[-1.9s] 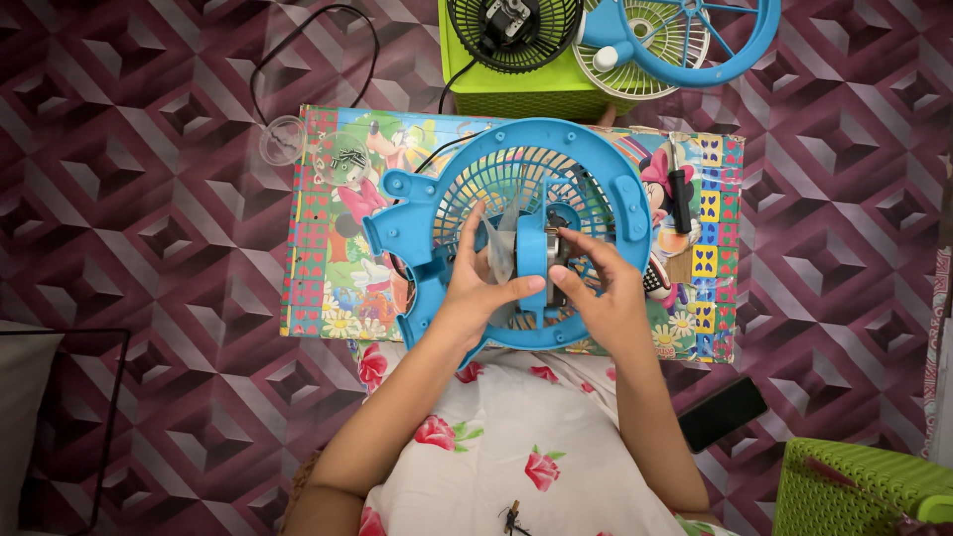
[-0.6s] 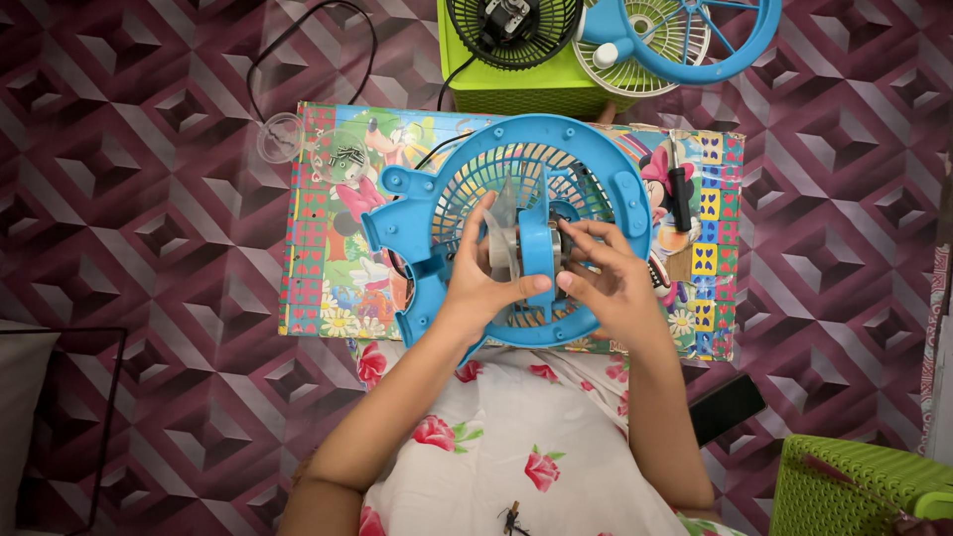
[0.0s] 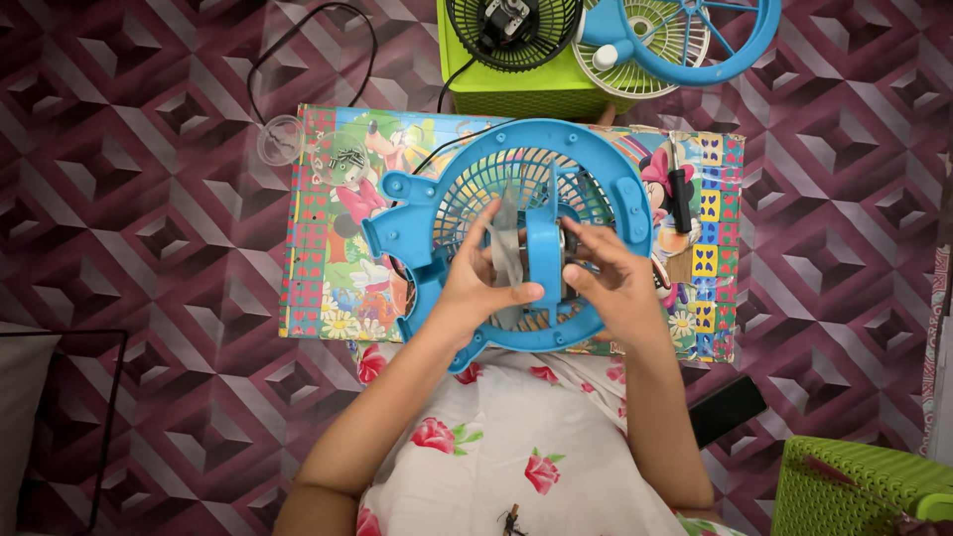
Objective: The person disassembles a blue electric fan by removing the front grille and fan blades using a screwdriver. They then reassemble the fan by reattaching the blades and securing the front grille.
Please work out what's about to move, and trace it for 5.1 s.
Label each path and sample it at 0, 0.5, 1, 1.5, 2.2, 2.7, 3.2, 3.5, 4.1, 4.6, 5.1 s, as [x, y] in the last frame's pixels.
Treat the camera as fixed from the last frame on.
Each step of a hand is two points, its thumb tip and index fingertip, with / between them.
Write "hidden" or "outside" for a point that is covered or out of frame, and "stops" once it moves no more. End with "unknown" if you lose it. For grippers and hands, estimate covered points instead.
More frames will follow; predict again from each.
fan motor assembly with blue bracket and translucent blades: [538, 258] [543, 254] [540, 251] [536, 250] [538, 251] [539, 252] [538, 251] [529, 248] [525, 246] [533, 246] [551, 240]
left hand: [536, 293]/[498, 203] [541, 282]/[497, 203] [538, 280]/[490, 204] [541, 282]/[498, 205] [537, 281]/[486, 205] [538, 281]/[485, 204] [538, 281]/[483, 206] [529, 270]/[484, 210] [526, 267]/[483, 214] [538, 282]/[479, 207] [533, 291]/[488, 204]
right hand: [563, 271]/[566, 222] [584, 263]/[588, 259] [576, 258]/[573, 257] [569, 263]/[568, 259] [572, 266]/[572, 261] [575, 265]/[571, 266] [576, 265]/[573, 261] [557, 278]/[564, 253] [541, 289]/[558, 248] [549, 292]/[589, 230] [576, 272]/[582, 222]

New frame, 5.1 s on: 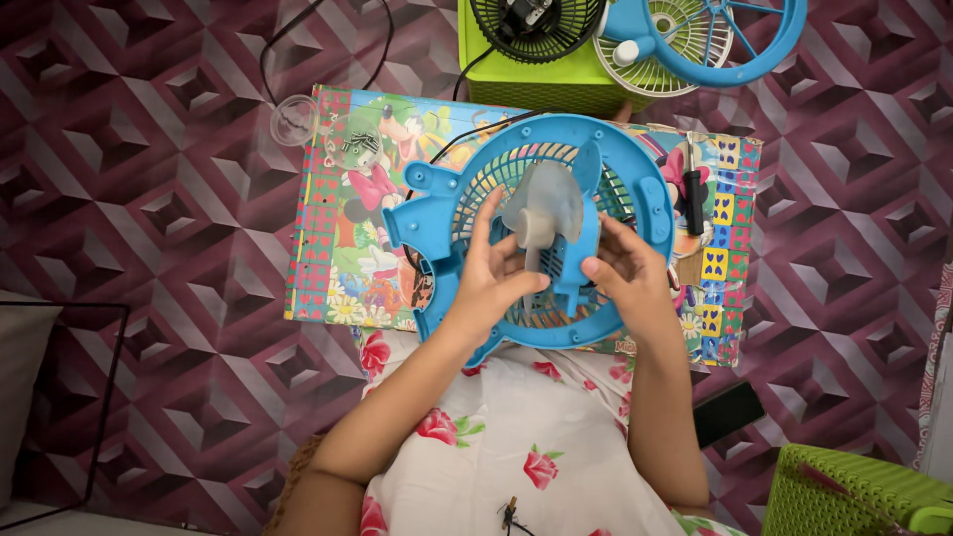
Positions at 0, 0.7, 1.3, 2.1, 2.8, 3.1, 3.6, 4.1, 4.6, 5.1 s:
fan motor assembly with blue bracket and translucent blades: [561, 231] [528, 243] [531, 252] [533, 255] [533, 253] [532, 253] [535, 253] [534, 250] stops
left hand: [542, 282]/[498, 191] [544, 262]/[506, 208] [543, 277]/[513, 207] [550, 279]/[509, 208] [549, 275]/[516, 207] [547, 274]/[516, 209] [545, 268]/[508, 213] [534, 255]/[506, 213] [534, 255]/[509, 212] [530, 243]/[508, 205]
right hand: [585, 263]/[593, 214] [552, 269]/[577, 227] [576, 245]/[581, 239] [582, 251]/[577, 245] [597, 263]/[575, 249] [601, 264]/[576, 246] [601, 269]/[583, 250] [552, 297]/[566, 264] [554, 292]/[567, 263] [542, 288]/[576, 244]

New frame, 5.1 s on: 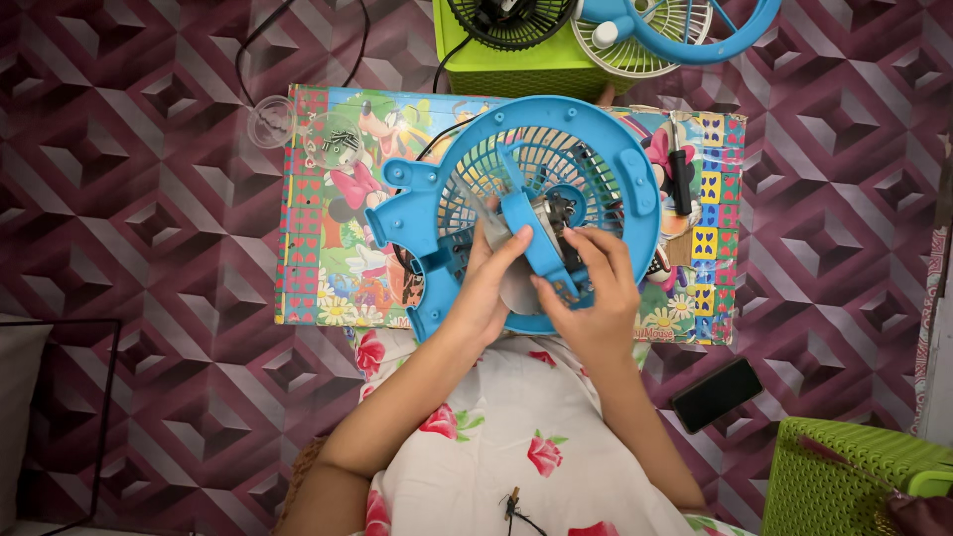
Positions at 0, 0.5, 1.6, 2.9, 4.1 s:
fan motor assembly with blue bracket and translucent blades: [527, 234] [538, 231] [566, 219] [556, 186] [566, 191]
screwdriver with stars-and-stripes handle: [658, 266] [658, 266] hidden [664, 267] [707, 262]
left hand: [522, 234]/[499, 195] [517, 245]/[501, 193] [556, 252]/[535, 213] [529, 231]/[470, 177] [537, 231]/[482, 177]
right hand: [536, 280]/[569, 233] [551, 263]/[579, 228] [610, 235]/[601, 213] [640, 277]/[667, 242] [736, 267]/[803, 271]

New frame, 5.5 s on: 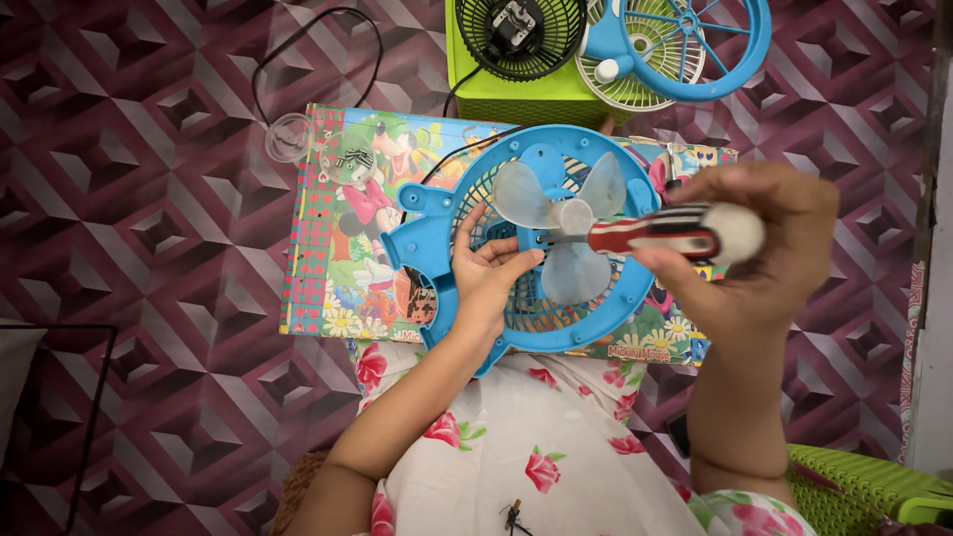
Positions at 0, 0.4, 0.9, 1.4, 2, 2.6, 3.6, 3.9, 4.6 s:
screwdriver with stars-and-stripes handle: [658, 234] [643, 229] [666, 224] [667, 228] [685, 212] [651, 225] [645, 225] [639, 219] [665, 206]
right hand: [642, 244]/[736, 189] [606, 235]/[680, 164] [650, 221]/[735, 177] [653, 223]/[734, 185] [696, 198]/[764, 159] [627, 231]/[706, 175] [616, 240]/[701, 162] [627, 246]/[692, 152] [646, 211]/[704, 154]

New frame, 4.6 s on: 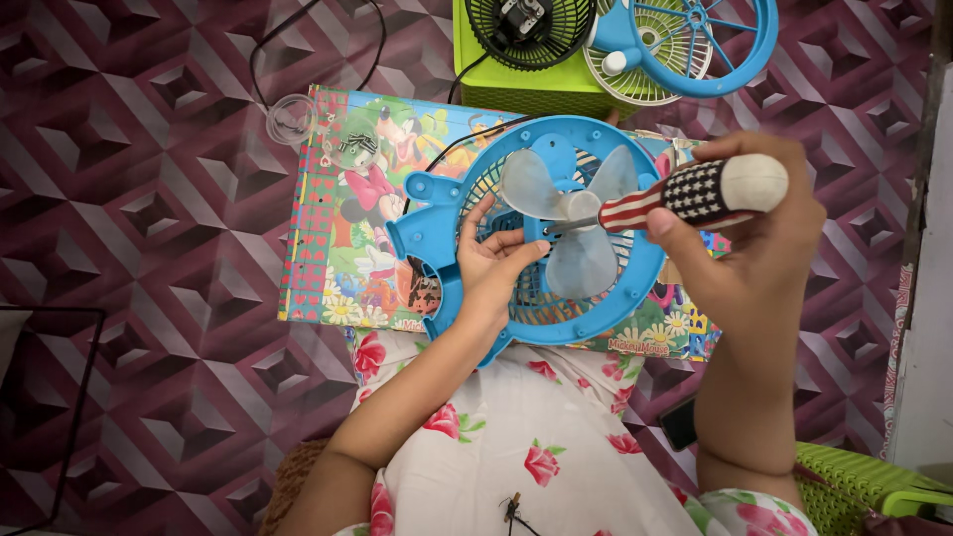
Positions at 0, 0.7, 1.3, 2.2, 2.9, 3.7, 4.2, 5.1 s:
fan motor assembly with blue bracket and translucent blades: [575, 213] [575, 213] [576, 211] [579, 205] [571, 195] [583, 189] stops
screwdriver with stars-and-stripes handle: [673, 199] [676, 208] [684, 206] [666, 261] [676, 239] [687, 251] [700, 262] [704, 228]
left hand: [542, 248]/[494, 199] [543, 247]/[495, 196] [543, 246]/[496, 195] [546, 239]/[503, 188] [546, 220]/[506, 164] [550, 219]/[511, 158] stops
right hand: [654, 204]/[713, 148] [656, 218]/[717, 165] [663, 214]/[725, 174] [662, 295]/[669, 239] [675, 233]/[804, 161] [718, 261]/[818, 179] [711, 270]/[824, 199] [667, 225]/[858, 180]

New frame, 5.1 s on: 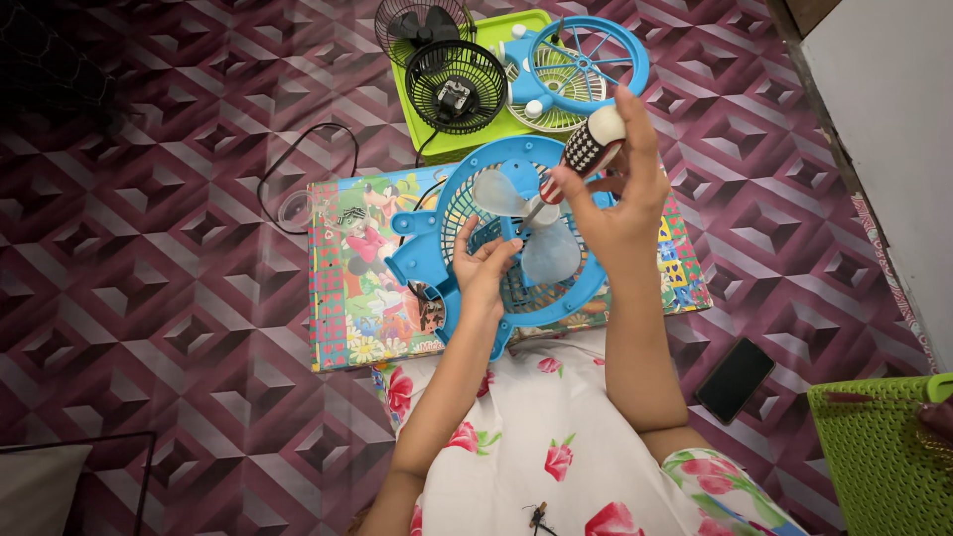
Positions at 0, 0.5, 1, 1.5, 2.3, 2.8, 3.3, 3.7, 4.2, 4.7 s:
fan motor assembly with blue bracket and translucent blades: [536, 219] [537, 218] [537, 218] [536, 216] [542, 220] [527, 226] [520, 233] stops
screwdriver with stars-and-stripes handle: [575, 159] [583, 160] [563, 175] [572, 159] [610, 206] [562, 239] [554, 229] stops
right hand: [558, 171]/[625, 94] [573, 169]/[640, 88] [570, 185]/[593, 115] [533, 191]/[611, 96] [575, 210]/[593, 181] [521, 240]/[516, 226] [516, 242]/[501, 232] [518, 239]/[504, 225] stops

